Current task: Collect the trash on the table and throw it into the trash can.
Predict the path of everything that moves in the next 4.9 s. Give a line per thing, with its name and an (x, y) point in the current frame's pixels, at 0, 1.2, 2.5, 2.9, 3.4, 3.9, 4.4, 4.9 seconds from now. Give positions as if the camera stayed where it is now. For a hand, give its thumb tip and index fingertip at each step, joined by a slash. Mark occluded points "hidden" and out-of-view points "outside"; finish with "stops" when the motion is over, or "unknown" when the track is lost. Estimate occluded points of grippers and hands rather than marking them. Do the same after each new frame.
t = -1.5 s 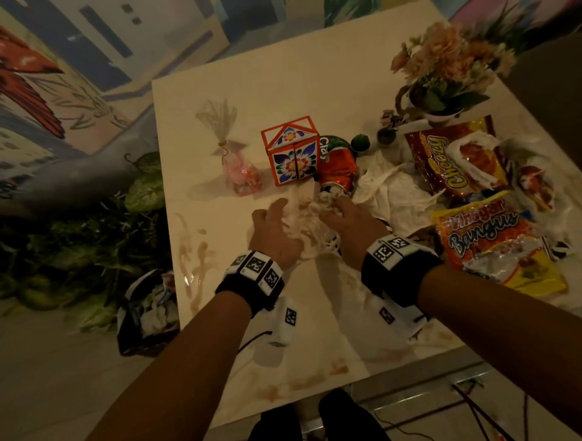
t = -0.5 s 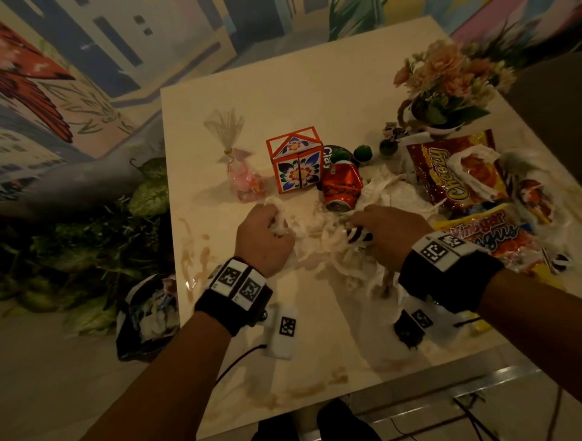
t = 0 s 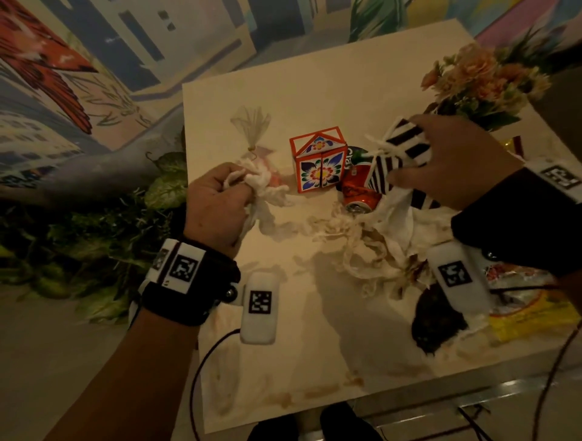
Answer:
small crumpled white tissue: (253, 186) (122, 276) (149, 290) hidden hidden hidden hidden hidden
black-and-white striped paper packaging: (400, 159) (148, 260) (165, 287) hidden hidden hidden hidden hidden
left hand: (253, 185)/(261, 181) (119, 277)/(122, 282) (147, 292)/(149, 282) (113, 283)/(115, 278) (146, 254)/(153, 248) (269, 242)/(276, 236) (309, 225)/(314, 210) (351, 232)/(331, 188)
right hand: (384, 172)/(388, 148) (140, 272)/(149, 271) (159, 298)/(170, 285) (116, 311)/(124, 298) (214, 333)/(211, 319) (429, 225)/(422, 213) (471, 231)/(465, 220) (436, 223)/(430, 200)

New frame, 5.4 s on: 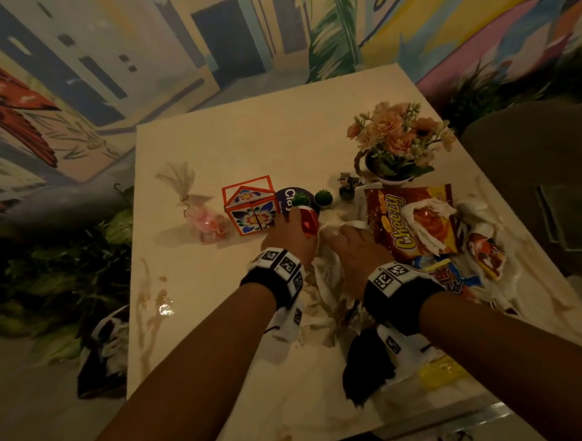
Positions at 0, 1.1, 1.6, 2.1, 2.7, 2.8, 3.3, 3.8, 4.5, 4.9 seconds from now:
crushed red soda can: (307, 222) (286, 300) (246, 289) (189, 279) (59, 309) (37, 318) (42, 330) (121, 333) (144, 327) (134, 330)
large crumpled white napkin: (331, 255) (325, 223) (316, 218) (304, 220) (162, 256) (126, 273) (70, 323) (132, 319) (164, 324) (144, 322)
left hand: (317, 232)/(295, 208) (282, 317)/(283, 295) (248, 307)/(249, 282) (201, 288)/(186, 252) (68, 318)/(53, 300) (42, 326)/(29, 310) (24, 333)/(39, 319) (114, 336)/(110, 328) (141, 319)/(141, 327) (103, 339)/(108, 338)
right hand: (336, 290)/(323, 233) (335, 216)/(343, 207) (328, 205)/(332, 197) (309, 200)/(295, 194) (151, 243)/(134, 244) (118, 260)/(96, 261) (73, 305)/(59, 316) (134, 321)/(130, 320) (160, 319)/(174, 314) (137, 330)/(152, 314)

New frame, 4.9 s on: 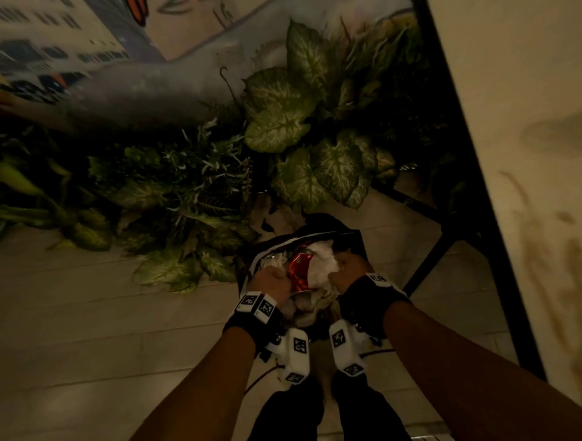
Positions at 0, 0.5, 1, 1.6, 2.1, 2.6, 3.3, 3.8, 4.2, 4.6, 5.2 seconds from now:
twisted stained tissue strip: hidden hidden hidden outside outside outside outside outside outside outside (356, 240)
left hand: (284, 282)/(289, 281) (269, 298)/(275, 295) (578, 269)/outside outside outside outside outside unknown
right hand: (330, 275)/(336, 256) (373, 322)/(360, 304) outside outside outside outside outside unknown

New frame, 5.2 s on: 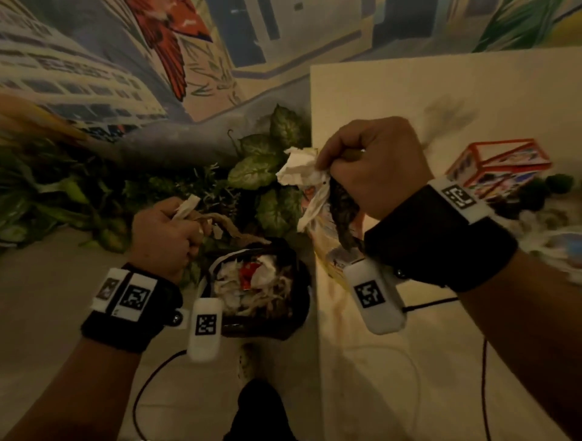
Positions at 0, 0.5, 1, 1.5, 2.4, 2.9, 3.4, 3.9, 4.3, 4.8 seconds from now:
twisted stained tissue strip: (214, 220) (197, 246) (230, 274) (243, 285) (234, 297) (234, 297) hidden hidden hidden hidden
orange and yellow Bangus snack bag: (329, 227) (225, 271) (245, 280) (255, 277) (244, 278) stops
wad of stained white tissues: outside outside outside outside outside outside outside (564, 261) (559, 244) (562, 254)
blue paper cup with tissue scraps: (571, 244) (571, 244) (571, 244) (571, 244) (571, 244) (571, 244) (571, 244) (571, 244) (567, 254) outside
left hand: (198, 236)/(201, 231) (186, 254)/(184, 258) (226, 272)/(229, 271) (247, 289)/(243, 282) (221, 277)/(216, 269) (232, 231)/(236, 227) (421, 259)/(433, 247) (546, 269)/(565, 223) (559, 283)/(553, 220) (525, 248)/(518, 236)
right hand: (340, 165)/(319, 168) (252, 228)/(239, 229) (265, 262)/(270, 262) (255, 287)/(265, 269) (239, 283)/(250, 272) (290, 276)/(293, 260) outside outside (573, 276)/outside outside

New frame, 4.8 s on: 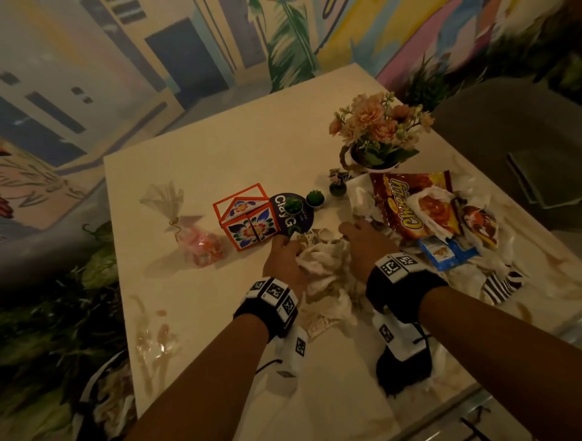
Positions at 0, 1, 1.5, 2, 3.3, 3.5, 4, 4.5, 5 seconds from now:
wad of stained white tissues: (323, 259) (313, 288) (300, 299) (295, 297) (221, 305) (174, 314) outside (56, 407) (130, 382)
blue paper cup with tissue scraps: (337, 256) (358, 257) (343, 328) hidden (389, 278) (356, 286) (134, 372) (97, 403) (152, 395)
left hand: (304, 263)/(300, 253) (280, 263)/(278, 249) (284, 287)/(278, 279) (264, 302)/(255, 294) (208, 316)/(202, 318) (155, 332)/(151, 332) outside (46, 412)/(49, 400) (129, 395)/(121, 377)
right hand: (353, 258)/(340, 229) (372, 245)/(333, 218) (333, 307)/(289, 281) (360, 308)/(321, 311) (401, 251)/(375, 257) (360, 256)/(335, 259) (119, 348)/(88, 353) (100, 384)/(72, 391) (140, 390)/(152, 372)

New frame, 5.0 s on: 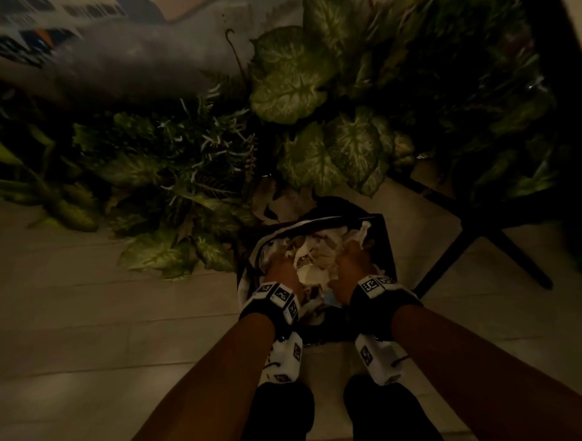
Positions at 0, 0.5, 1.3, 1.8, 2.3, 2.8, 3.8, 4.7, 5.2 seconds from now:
wad of stained white tissues: (305, 262) (299, 254) (319, 284) (319, 284) (319, 284) (319, 284) (319, 284) (319, 284) hidden
blue paper cup with tissue scraps: (332, 289) (328, 271) hidden hidden hidden hidden hidden hidden hidden
left hand: (306, 278)/(288, 250) (302, 270)/(294, 257) (329, 263)/(327, 250) outside outside outside outside unknown
right hand: (332, 280)/(340, 261) (324, 264)/(331, 246) (475, 365)/(435, 304) unknown

